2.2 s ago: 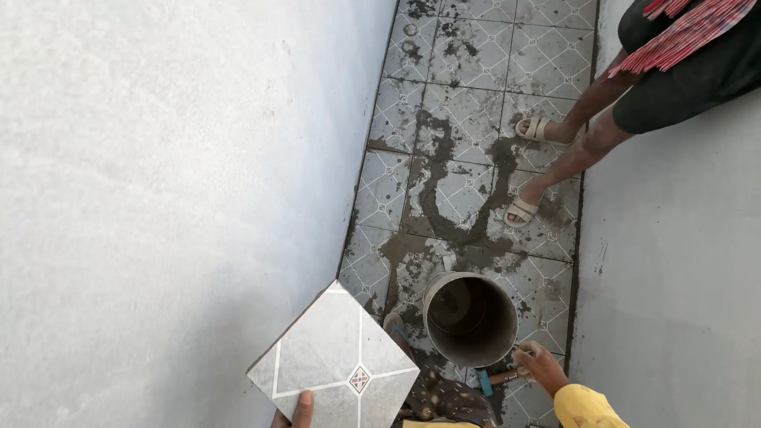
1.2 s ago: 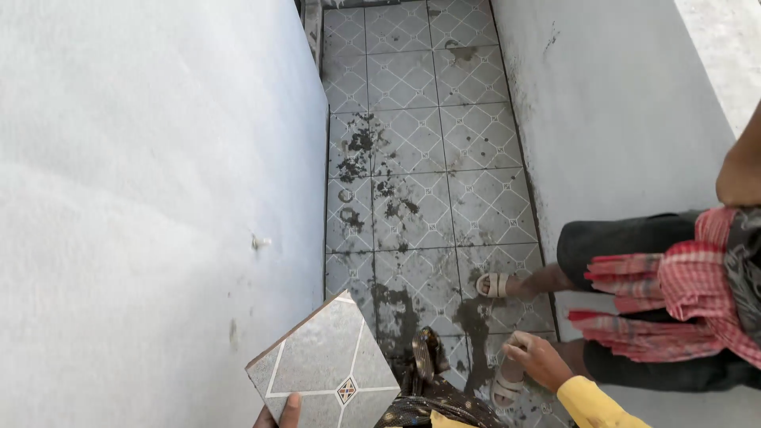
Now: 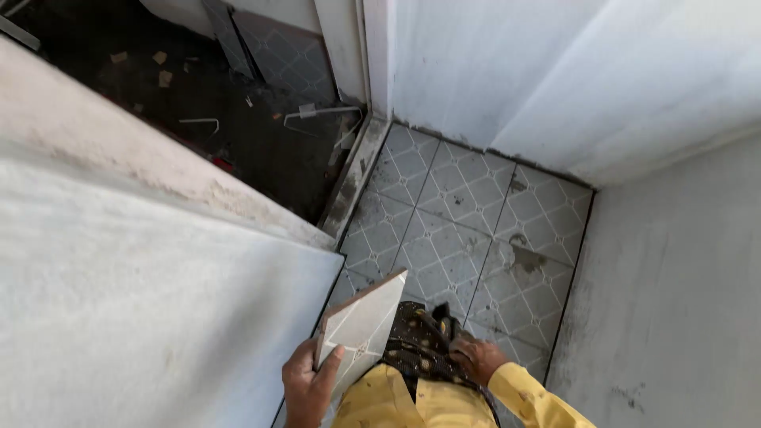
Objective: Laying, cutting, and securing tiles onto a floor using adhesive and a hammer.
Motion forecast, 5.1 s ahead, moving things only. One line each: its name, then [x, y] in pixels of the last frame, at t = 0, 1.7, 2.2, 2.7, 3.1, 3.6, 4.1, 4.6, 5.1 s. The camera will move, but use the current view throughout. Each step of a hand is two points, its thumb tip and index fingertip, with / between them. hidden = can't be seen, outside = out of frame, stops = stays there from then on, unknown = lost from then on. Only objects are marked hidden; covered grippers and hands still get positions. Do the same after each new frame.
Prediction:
grey patterned tile with white lines: [358, 333] hidden hidden outside outside outside outside outside outside
right hand: [453, 353]/[452, 347] outside/[145, 7] outside outside outside outside outside outside outside

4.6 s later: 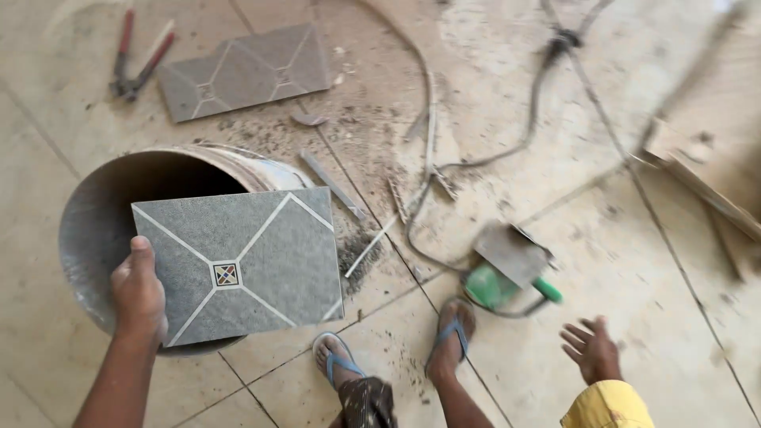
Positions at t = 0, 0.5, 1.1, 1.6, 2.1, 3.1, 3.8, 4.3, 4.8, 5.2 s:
grey patterned tile with white lines: [240, 264] [250, 263] [222, 224] [222, 223] [210, 214] [209, 208] [207, 211] stops
green and silver electric tile cutter: [509, 271] [507, 262] [428, 274] [202, 105] [199, 76] [221, 86] [227, 99] [225, 125] [232, 101] [231, 99]
left hand: [140, 238]/[161, 257] [193, 235]/[156, 263] [157, 191]/[145, 225] [174, 203]/[137, 213] [166, 194]/[139, 207] [165, 189]/[139, 203] [160, 191]/[127, 199] [171, 196]/[131, 200] stops
right hand: [602, 319]/[579, 321] [528, 294]/[534, 279] [510, 290]/[498, 272] [322, 120]/[342, 124] [305, 71]/[314, 80] [315, 77]/[325, 86] [317, 90]/[334, 99] [324, 126]/[338, 123] [331, 87]/[340, 103] [327, 89]/[335, 99]

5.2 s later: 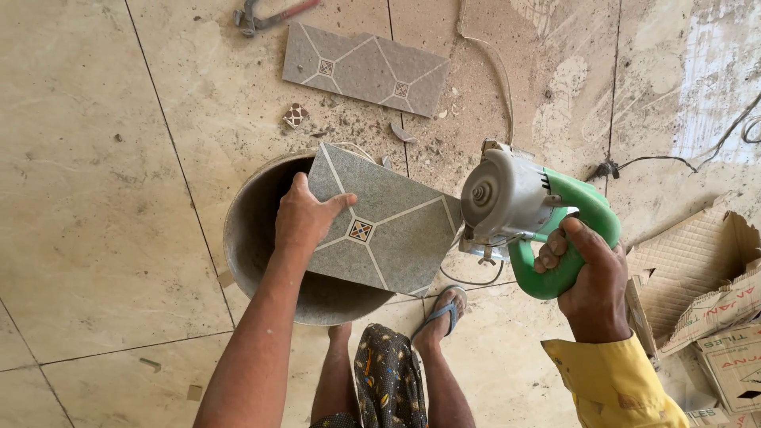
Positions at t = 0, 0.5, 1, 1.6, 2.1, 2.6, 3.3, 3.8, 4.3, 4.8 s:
green and silver electric tile cutter: [536, 215] [537, 212] [533, 215] [531, 222] [532, 226] [528, 241] [532, 216] [529, 216] [528, 213] [530, 222]
right hand: [575, 223]/[567, 224] [574, 219]/[566, 220] [569, 222]/[562, 219] [559, 229]/[555, 227] [556, 236]/[551, 231] [542, 268]/[540, 258] [566, 225]/[556, 219] [554, 224]/[548, 220] [544, 224]/[538, 221] [550, 243]/[544, 241]

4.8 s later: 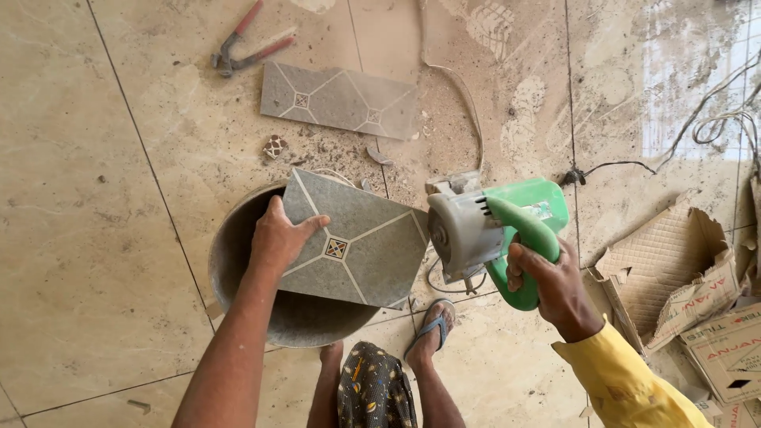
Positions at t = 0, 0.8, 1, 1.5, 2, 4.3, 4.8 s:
grey patterned tile with white lines: [352, 239] [355, 238] [354, 237] [355, 236] [355, 238] hidden outside
green and silver electric tile cutter: [496, 232] [492, 217] [491, 216] [492, 211] [489, 226] outside hidden
right hand: [514, 250]/[511, 249] [500, 230]/[496, 221] [503, 227]/[502, 224] [508, 223]/[505, 220] [501, 240]/[497, 234] unknown

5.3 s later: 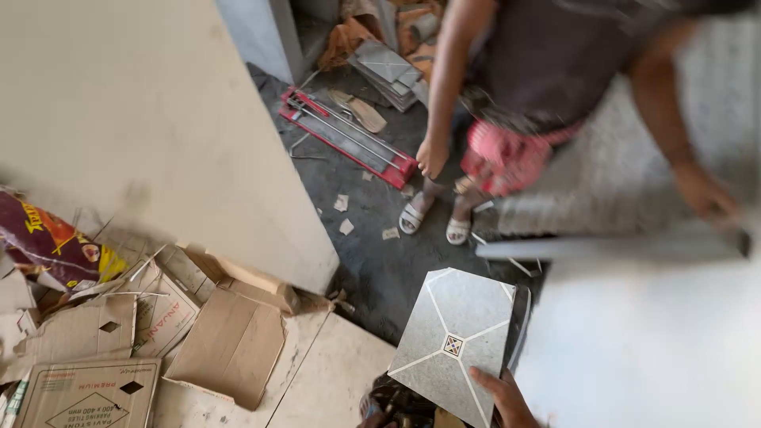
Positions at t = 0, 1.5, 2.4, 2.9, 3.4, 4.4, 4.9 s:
grey patterned tile with white lines: [455, 341] [218, 10] outside outside outside outside outside
right hand: [473, 366]/[475, 363] outside/[233, 13] outside outside outside outside outside

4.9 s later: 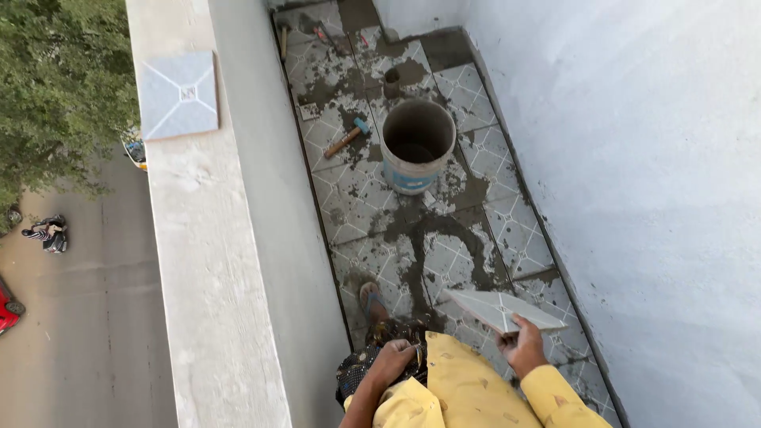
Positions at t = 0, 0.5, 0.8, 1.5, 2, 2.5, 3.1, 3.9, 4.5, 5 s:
grey patterned tile with white lines: [504, 310] [495, 212] [466, 106] outside outside [352, 32] [319, 25] [281, 8] [289, 15] [289, 19]
trowel with red-orange handle: [319, 31] [319, 31] [319, 31] [319, 31] [319, 31] [319, 31] [317, 37] [315, 45] [360, 5] [362, 14]
left hand: [416, 347]/[412, 359] [375, 221]/[371, 221] [361, 119]/[357, 128] [327, 12]/[325, 19] [302, 6]/[312, 14] outside [307, 13]/[307, 25] [277, 12]/[277, 23] [284, 16]/[284, 24] [284, 18]/[282, 29]
right hand: [516, 316]/[513, 318] [500, 216]/[499, 220] [473, 111]/[474, 119] outside outside [369, 25]/[365, 33] [343, 27]/[336, 36] [315, 47]/[316, 51] [361, 15]/[366, 9] [367, 22]/[369, 19]

